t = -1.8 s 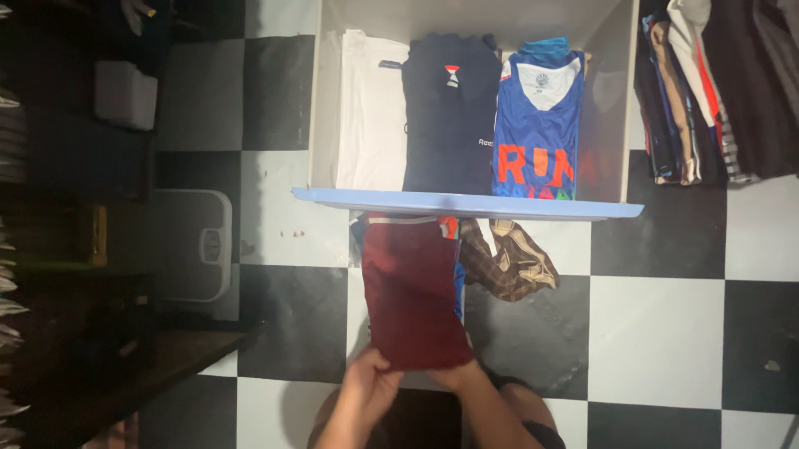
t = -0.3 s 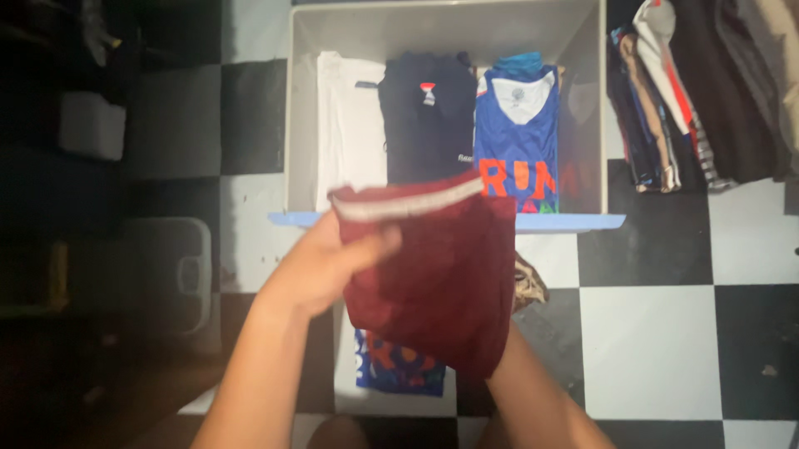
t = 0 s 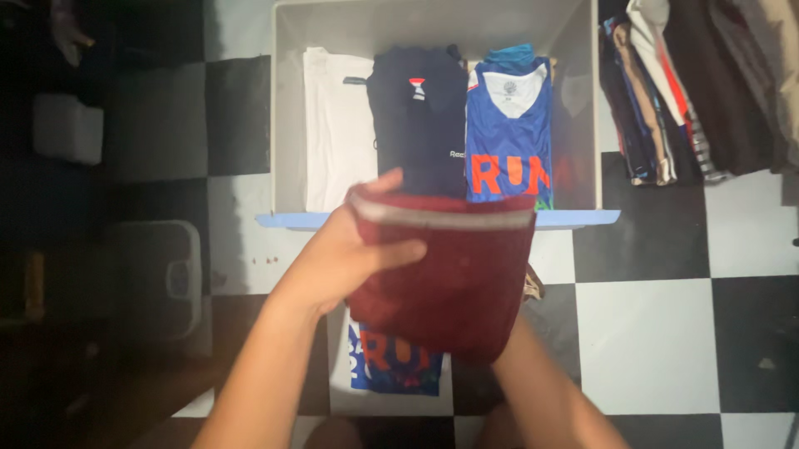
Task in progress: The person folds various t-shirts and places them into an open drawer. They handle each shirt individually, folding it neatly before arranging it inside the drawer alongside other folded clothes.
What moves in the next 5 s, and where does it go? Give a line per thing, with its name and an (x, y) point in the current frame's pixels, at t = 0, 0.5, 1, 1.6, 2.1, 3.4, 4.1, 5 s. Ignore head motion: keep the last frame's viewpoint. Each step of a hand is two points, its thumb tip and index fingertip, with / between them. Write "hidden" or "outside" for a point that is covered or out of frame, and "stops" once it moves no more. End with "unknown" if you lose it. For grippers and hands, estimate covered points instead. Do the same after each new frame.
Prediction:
maroon t-shirt with white trim: (441, 272) (496, 204) (521, 147) (510, 143) (511, 114) (498, 132) (501, 130) (515, 127)
left hand: (417, 258)/(416, 189) (470, 186)/(471, 172) (445, 90)/(465, 87) (459, 150)/(447, 112) (451, 153)/(445, 118) (451, 151)/(445, 119) (447, 153)/(441, 121) (430, 168)/(425, 140)
right hand: (473, 236)/(431, 238) (582, 141)/(507, 135) (559, 139)/(539, 118) (542, 100)/(523, 94) (538, 107)/(520, 102) (522, 109)/(549, 82) (472, 111)/(492, 72) (435, 198)/(440, 172)

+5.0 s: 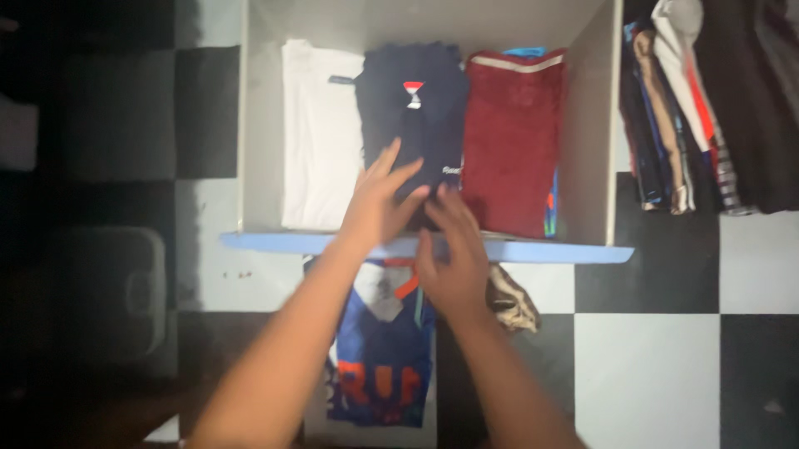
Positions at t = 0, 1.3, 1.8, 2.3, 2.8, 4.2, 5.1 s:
blue shirt with orange RUN lettering: (385, 345) (382, 340) (390, 343) (388, 335) (386, 323) (383, 331) (371, 360)
left hand: (423, 192)/(420, 160) (376, 390)/(345, 378) (387, 360)/(347, 325) (381, 360)/(327, 334) (383, 379)/(344, 372) (379, 389)/(378, 378) outside/(369, 401)
right hand: (427, 234)/(435, 206) (409, 310)/(413, 301) (393, 309)/(390, 306) (430, 302)/(435, 310) (410, 330)/(418, 341) (395, 380)/(404, 385) (407, 336)/(381, 334)

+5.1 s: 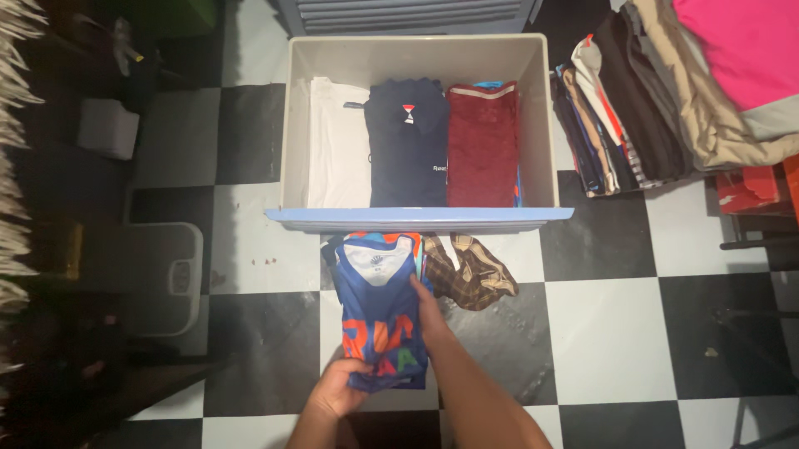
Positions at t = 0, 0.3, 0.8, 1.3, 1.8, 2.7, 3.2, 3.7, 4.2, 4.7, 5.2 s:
blue shirt with orange RUN lettering: (381, 312) (387, 316) (427, 194) (491, 153) (482, 141) (473, 151) (473, 150) (472, 136) (478, 149) (478, 144) (479, 156)
left hand: (369, 367)/(382, 336) (378, 376)/(393, 352) (412, 267)/(420, 237) (439, 188)/(428, 186) (428, 183)/(420, 181) (421, 185)/(411, 188) (422, 187)/(412, 195) (421, 186)/(411, 194) (422, 188)/(412, 194) stops
right hand: (410, 277)/(389, 282) (406, 275)/(391, 277) (466, 174)/(445, 175) (524, 132)/(506, 121) (510, 114)/(493, 106) (482, 117)/(510, 111) (490, 116)/(487, 101) (479, 126)/(489, 116) (460, 189)/(459, 182) (463, 191)/(470, 186) (494, 207)/(493, 204)

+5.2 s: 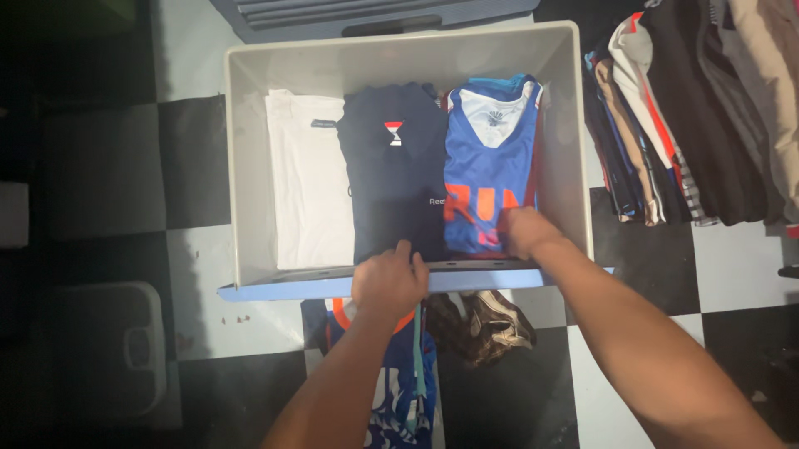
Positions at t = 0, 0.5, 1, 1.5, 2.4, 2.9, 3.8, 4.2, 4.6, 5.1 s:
blue RUN BATAAN 2025 shirt with orange collar: (399, 377) (399, 377) (399, 377) (399, 377) (399, 377) (399, 377) (379, 368) (379, 371) (381, 365) (386, 384)
left hand: (417, 257)/(404, 258) (417, 256)/(406, 257) (419, 250)/(406, 256) (417, 252)/(404, 256) (402, 290)/(398, 272) (371, 375)/(322, 359) (366, 413)/(352, 400) (354, 413)/(346, 406) (383, 402)/(391, 388) outside/(399, 410)
right hand: (509, 242)/(508, 235) (460, 217)/(469, 163) (481, 115)/(509, 79) (457, 121)/(478, 90) (409, 305)/(410, 297) (374, 381)/(387, 340) (395, 380)/(413, 349) (398, 386)/(419, 356) (427, 350)/(434, 348) (438, 353)/(394, 364)

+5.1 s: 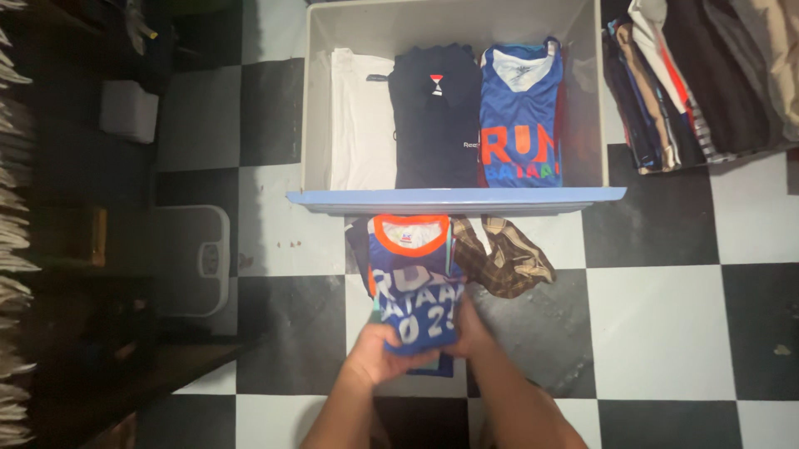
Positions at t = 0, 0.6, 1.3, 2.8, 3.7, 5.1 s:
blue RUN BATAAN 2025 shirt with orange collar: (415, 287) (422, 266) (515, 159) (519, 109) (519, 122) (514, 118)
left hand: (395, 337)/(425, 309) (404, 319)/(410, 299) (489, 142)/(492, 121) (455, 135)/(450, 105) (455, 138)/(449, 108) (459, 103)/(443, 65)
right hand: (459, 277)/(420, 287) (454, 243)/(432, 236) (542, 132)/(527, 124) (527, 100)/(536, 81) (483, 114)/(496, 74) (478, 101)/(487, 66)

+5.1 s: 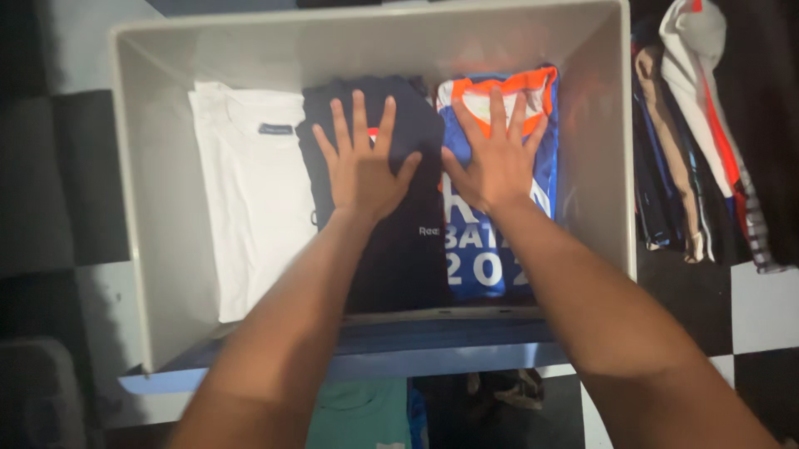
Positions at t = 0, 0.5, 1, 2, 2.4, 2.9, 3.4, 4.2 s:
blue RUN BATAAN 2025 shirt with orange collar: (497, 187) (506, 178) (505, 187) (493, 211) stops
teal t-shirt: (362, 415) (362, 415) (362, 415) (353, 421) (356, 426) (351, 442) outside (388, 398)
left hand: (415, 160)/(388, 101) (494, 256)/(491, 242) (482, 261)/(474, 256) (332, 357)/(320, 337) (333, 358)/(322, 342) (331, 379)/(318, 364) (335, 409)/(328, 399) (360, 372)/(353, 333)
right hand: (444, 156)/(457, 100) (513, 236)/(518, 229) (518, 262)/(525, 249) (379, 365)/(388, 339) (394, 354)/(392, 339) (397, 389)/(393, 390) (387, 397)/(391, 347) (438, 365)/(427, 314)

